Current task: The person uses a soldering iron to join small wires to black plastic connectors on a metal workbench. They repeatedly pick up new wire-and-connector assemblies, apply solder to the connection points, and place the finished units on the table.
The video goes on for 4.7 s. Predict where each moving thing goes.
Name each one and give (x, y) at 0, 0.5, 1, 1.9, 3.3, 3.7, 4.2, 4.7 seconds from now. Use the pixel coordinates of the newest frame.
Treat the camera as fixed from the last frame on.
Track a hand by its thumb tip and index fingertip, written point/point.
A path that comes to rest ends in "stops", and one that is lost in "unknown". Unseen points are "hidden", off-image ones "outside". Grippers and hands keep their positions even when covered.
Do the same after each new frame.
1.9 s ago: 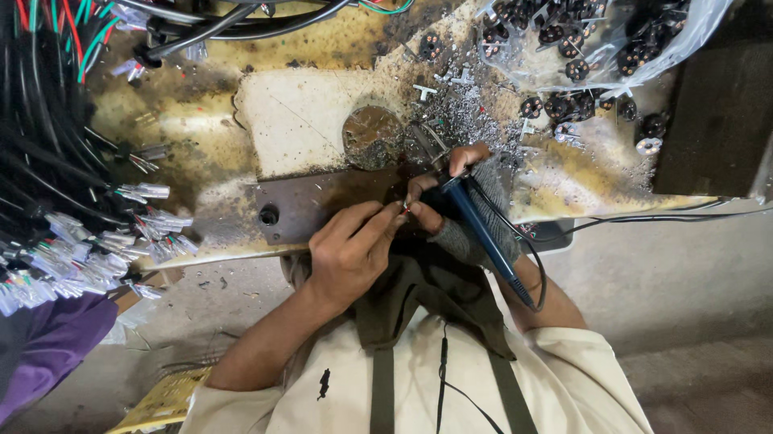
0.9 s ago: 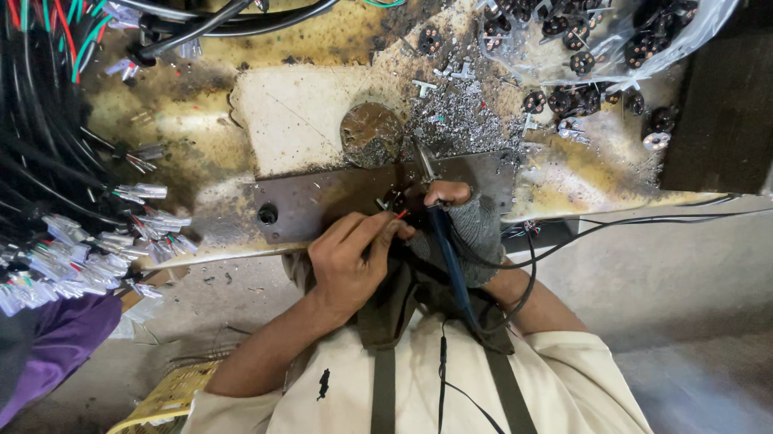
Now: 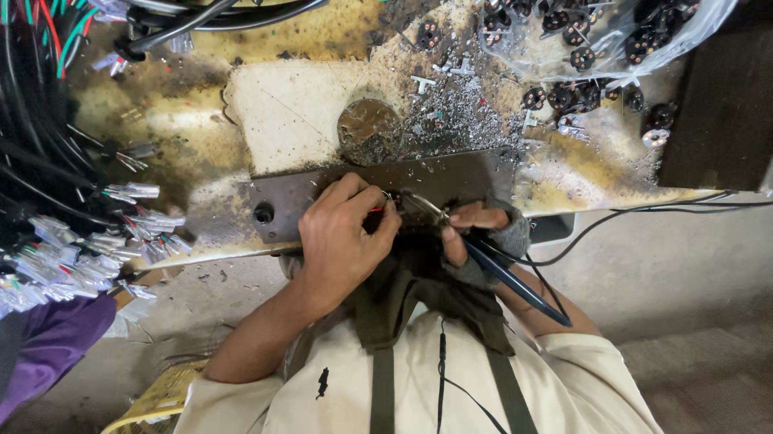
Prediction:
blue soldering iron: (488, 260) (473, 271) (468, 271) (480, 263) (555, 100) (502, 185) (442, 222) (609, 74)
clear plastic bag of connectors: (604, 34) (604, 34) (604, 34) (604, 34) (635, 16) (609, 29) (605, 31) (577, 27)
right hand: (439, 219)/(457, 204) (437, 235)/(448, 230) (436, 234)/(446, 230) (443, 230)/(452, 227) (518, 66)/(538, 59) (482, 141)/(481, 123) (447, 203)/(430, 180) (576, 1)/outside

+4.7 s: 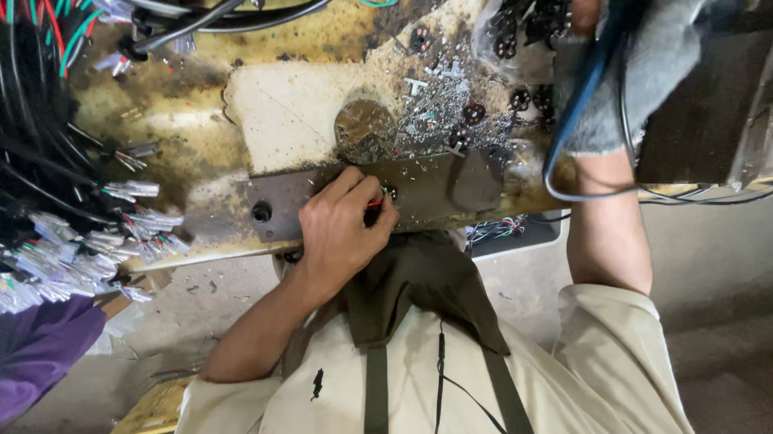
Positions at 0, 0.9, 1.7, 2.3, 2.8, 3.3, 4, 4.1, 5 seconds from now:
blue soldering iron: (592, 72) (477, 175) (460, 211) (460, 215) (461, 218) (481, 224) (479, 225) (479, 222) (475, 216)
black cable with red and green wires: (373, 203) (374, 205) (381, 201) (352, 120) hidden hidden hidden hidden hidden
round black plastic connector: (390, 192) (390, 192) (390, 164) (390, 135) hidden hidden hidden hidden hidden
round black plastic connector: hidden hidden (421, 178) (414, 183) (408, 189) stops
clear plastic bag of connectors: (562, 30) (607, 34) stops
left hand: (388, 197)/(372, 201) (387, 197)/(373, 202) (391, 197)/(380, 190) (294, 161)/(284, 149) (84, 177)/(49, 153) (249, 189)/(245, 184) (399, 249)/(387, 252) (407, 235)/(397, 239) (392, 214)/(389, 206)
right hand: (560, 6)/outside (470, 149)/(476, 139) (405, 184)/(450, 161) (404, 184)/(450, 163) (427, 198)/(459, 158) (449, 203)/(469, 177) (425, 210)/(466, 184) (420, 208)/(465, 184) (418, 200)/(459, 178)

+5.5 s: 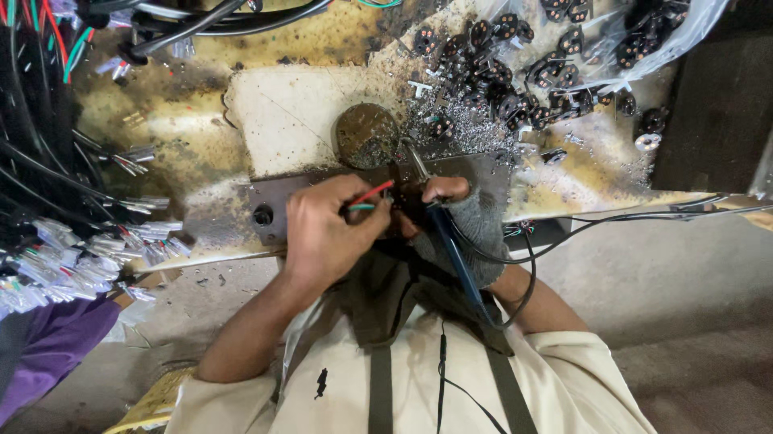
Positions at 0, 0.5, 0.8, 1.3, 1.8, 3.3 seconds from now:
blue soldering iron: (443, 235) (456, 274) (466, 273) (477, 269) (476, 276) (471, 230)
black cable with red and green wires: (359, 201) (373, 210) (374, 209) (373, 208) (372, 208) (387, 214)
left hand: (380, 194)/(368, 196) (391, 205)/(381, 201) (395, 205)/(380, 202) (393, 205)/(380, 200) (393, 204)/(380, 202) (389, 215)/(385, 205)
right hand: (412, 204)/(415, 197) (434, 234)/(449, 232) (438, 228)/(450, 227) (444, 231)/(459, 222) (438, 238)/(447, 231) (410, 205)/(411, 204)

